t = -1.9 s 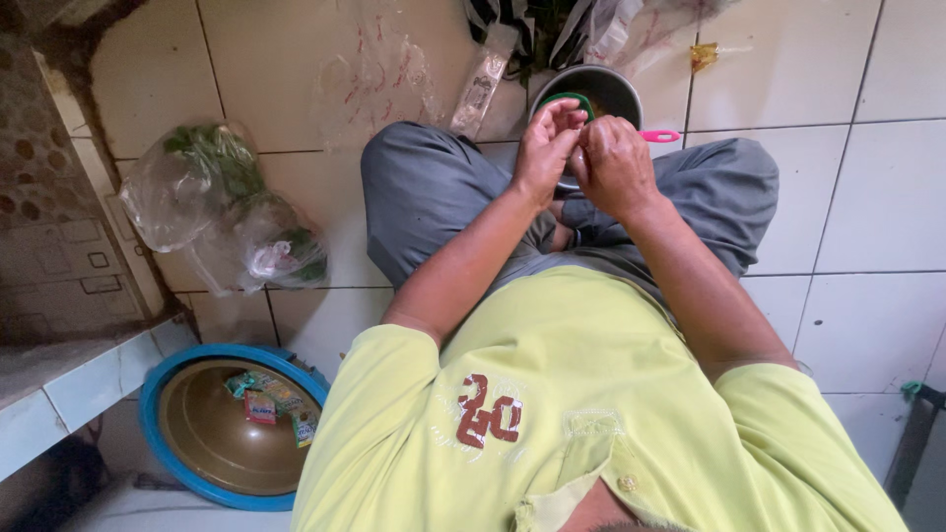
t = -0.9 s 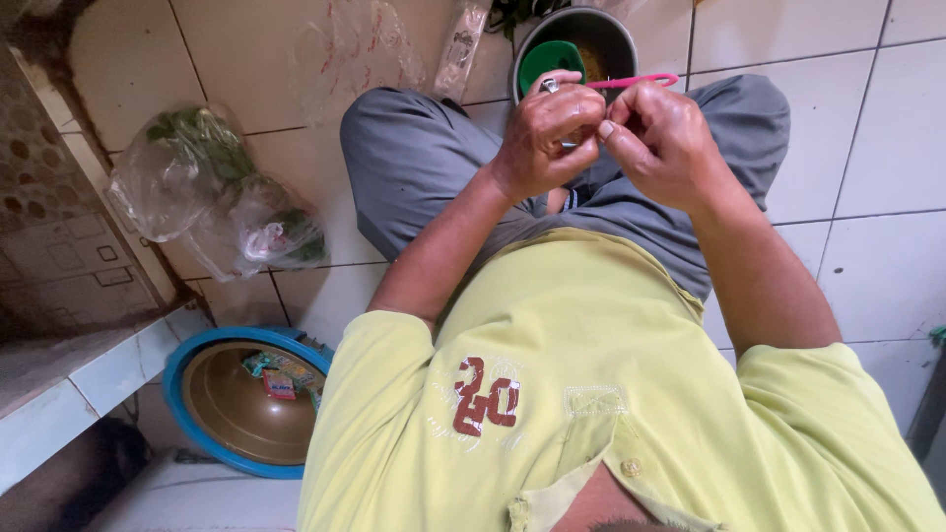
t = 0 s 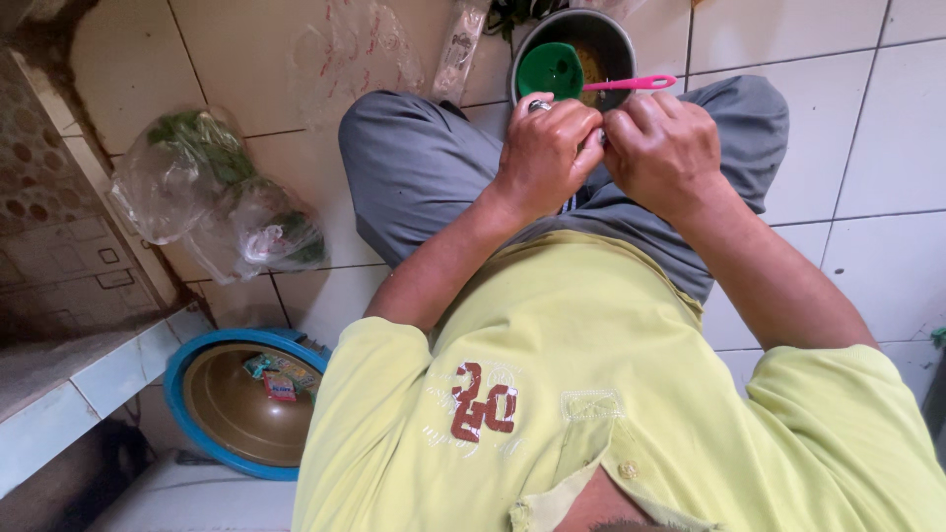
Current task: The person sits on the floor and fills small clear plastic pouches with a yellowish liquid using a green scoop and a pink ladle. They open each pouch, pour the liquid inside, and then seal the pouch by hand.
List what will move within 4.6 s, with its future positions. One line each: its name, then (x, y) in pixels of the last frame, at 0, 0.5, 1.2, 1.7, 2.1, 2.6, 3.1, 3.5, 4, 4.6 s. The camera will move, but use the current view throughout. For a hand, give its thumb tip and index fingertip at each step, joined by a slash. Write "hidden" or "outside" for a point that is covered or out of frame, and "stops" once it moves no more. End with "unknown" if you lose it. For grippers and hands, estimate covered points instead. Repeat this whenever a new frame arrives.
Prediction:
small clear pouch of yellow liquid: hidden hidden hidden hidden hidden hidden hidden hidden (610, 159) (618, 97)
left hand: (597, 139)/(596, 126) (591, 139)/(589, 136) (583, 161)/(587, 147) (578, 162)/(595, 144) (599, 166)/(595, 156) (581, 170)/(579, 150) (576, 196)/(575, 195) (600, 223)/(602, 209) (607, 162)/(621, 145) (586, 111)/(593, 92)
right hand: (607, 133)/(611, 120) (601, 144)/(610, 141) (611, 166)/(601, 179) (611, 162)/(600, 174) (622, 172)/(624, 183) (598, 170)/(582, 133) (600, 210)/(602, 210) (610, 238)/(612, 238) (653, 164)/(632, 169) (678, 123)/(666, 126)

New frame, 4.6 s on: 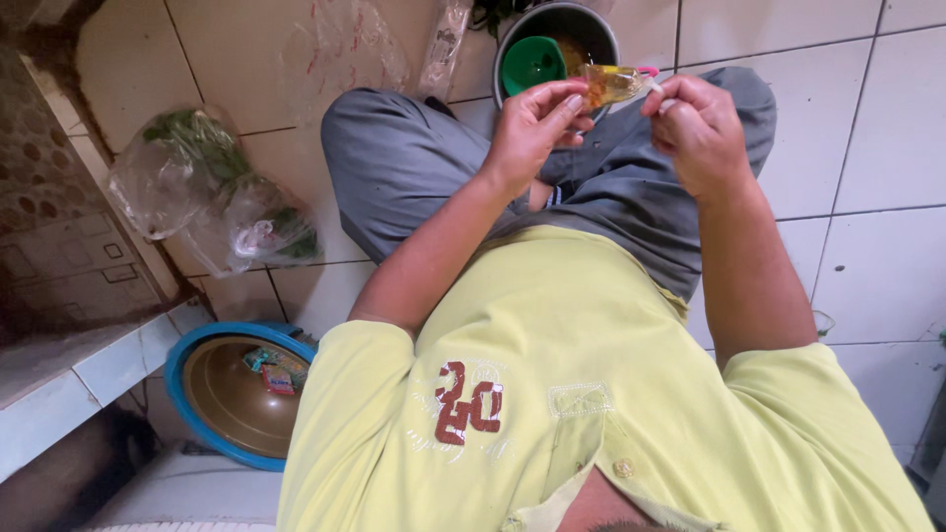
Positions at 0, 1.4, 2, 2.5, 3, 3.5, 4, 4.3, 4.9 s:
small clear pouch of yellow liquid: (609, 84) outside stops
long pack of plastic pouches: (446, 47) (446, 47) (461, 14) (432, 51) (440, 45) (447, 39) (455, 33) (468, 4) outside
left hand: (576, 99)/(584, 80) (547, 36)/outside (464, 15)/outside outside (455, 16)/(456, 7) outside outside (457, 6)/outside (466, 19)/outside
right hand: (668, 110)/(656, 113) (558, 87)/(564, 31) (802, 46)/(732, 30) (790, 35)/(713, 20) (783, 31)/(708, 14) stops

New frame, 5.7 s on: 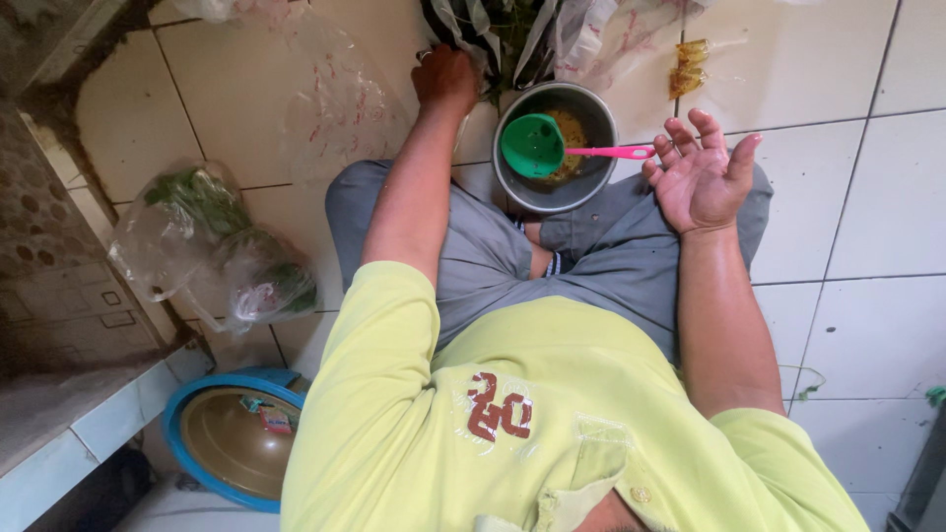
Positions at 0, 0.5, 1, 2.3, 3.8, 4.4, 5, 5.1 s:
small empty clear plastic pouch: hidden hidden hidden (470, 113) (589, 162) (533, 143) (459, 135) (447, 112)
long pack of plastic pouches: hidden hidden (448, 126) (447, 159) (460, 132) stops
left hand: (471, 65)/(461, 60) (477, 58)/(475, 36) (467, 58)/(466, 56) (474, 83)/(480, 65) (554, 184)/(542, 140) (540, 150)/(549, 146) (460, 133)/(469, 128) (456, 124)/(465, 119)
right hand: (763, 138)/(698, 116) (759, 139)/(695, 118) (730, 141)/(674, 118) (479, 116)/(472, 102) (605, 165)/(614, 141) (595, 205)/(613, 164) (559, 224)/(563, 219) (563, 220)/(567, 218)

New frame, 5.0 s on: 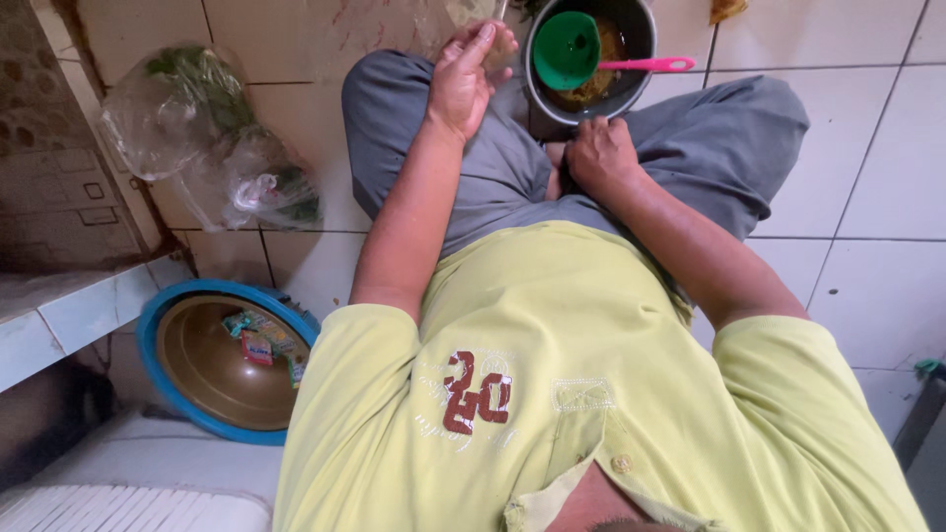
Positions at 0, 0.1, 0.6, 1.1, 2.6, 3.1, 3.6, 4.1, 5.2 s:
small empty clear plastic pouch: (485, 30) (476, 2) outside outside (614, 149) (622, 143) (632, 140) (618, 150) hidden
left hand: (487, 27)/(496, 24) (484, 16)/(493, 13) (502, 12)/(512, 10) (504, 20)/(517, 22) (593, 86)/(571, 16) (622, 139)/(620, 122) (635, 145)/(649, 117) (610, 163)/(628, 126) (589, 121)/(601, 101)
right hand: (572, 157)/(575, 154) (576, 154)/(579, 154) (559, 150)/(555, 138) (513, 148)/(505, 139) (663, 108)/(668, 114) (661, 129)/(667, 102) (643, 138)/(658, 132) (640, 135)/(633, 130) (601, 122)/(601, 110)

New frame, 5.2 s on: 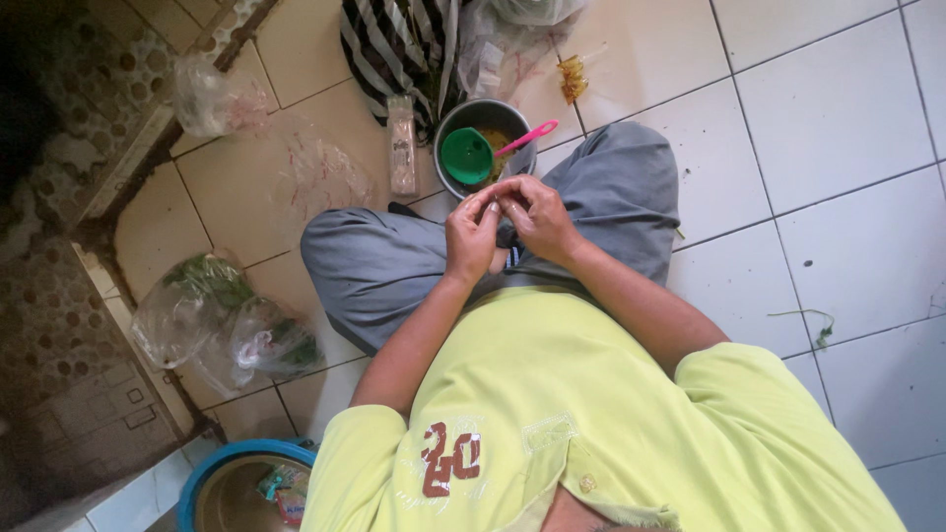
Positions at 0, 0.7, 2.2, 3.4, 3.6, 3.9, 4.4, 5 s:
small empty clear plastic pouch: hidden (498, 195) (510, 187) (501, 193) (499, 190) (507, 195) (514, 211) (511, 195)
left hand: (496, 203)/(498, 186) (489, 200)/(486, 194) (488, 209)/(480, 204) (495, 204)/(495, 195) (500, 204)/(501, 201) (509, 208)/(512, 209) (518, 210)/(514, 190) (506, 212)/(503, 192)
right hand: (502, 200)/(498, 192) (501, 201)/(510, 195) (510, 205)/(511, 220) (521, 202)/(515, 209) (511, 203)/(519, 199) (512, 189)/(524, 189) (524, 206)/(521, 199) (521, 213)/(498, 203)

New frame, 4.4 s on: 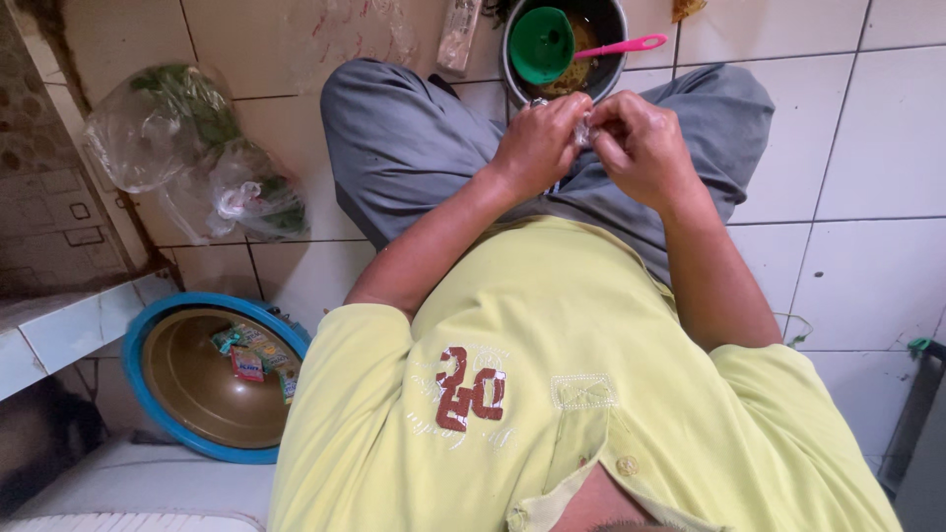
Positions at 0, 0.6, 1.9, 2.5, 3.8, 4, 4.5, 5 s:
small empty clear plastic pouch: (582, 132) (582, 111) (511, 39) (514, 41) (536, 66) (540, 70) hidden hidden
green plastic funnel scoop: (541, 44) (541, 44) (556, 42) (569, 79) (570, 40) (582, 42) (531, 27) (533, 9)
pink plastic ladle: (613, 49) (613, 49) (613, 49) (613, 49) (613, 49) (613, 49) (613, 49) (593, 65)
left hand: (583, 131)/(590, 106) (568, 129)/(574, 104) (537, 34)/(520, 26) (536, 39)/(523, 31) (541, 77)/(542, 51) (541, 82)/(546, 55) (518, 37)/(521, 28) (526, 20)/(523, 8)
right hand: (598, 130)/(599, 120) (585, 136)/(565, 116) (565, 93)/(564, 85) (571, 119)/(575, 114) (599, 80)/(602, 77) (607, 84)/(611, 81) (635, 6)/outside (623, 45)/(628, 51)

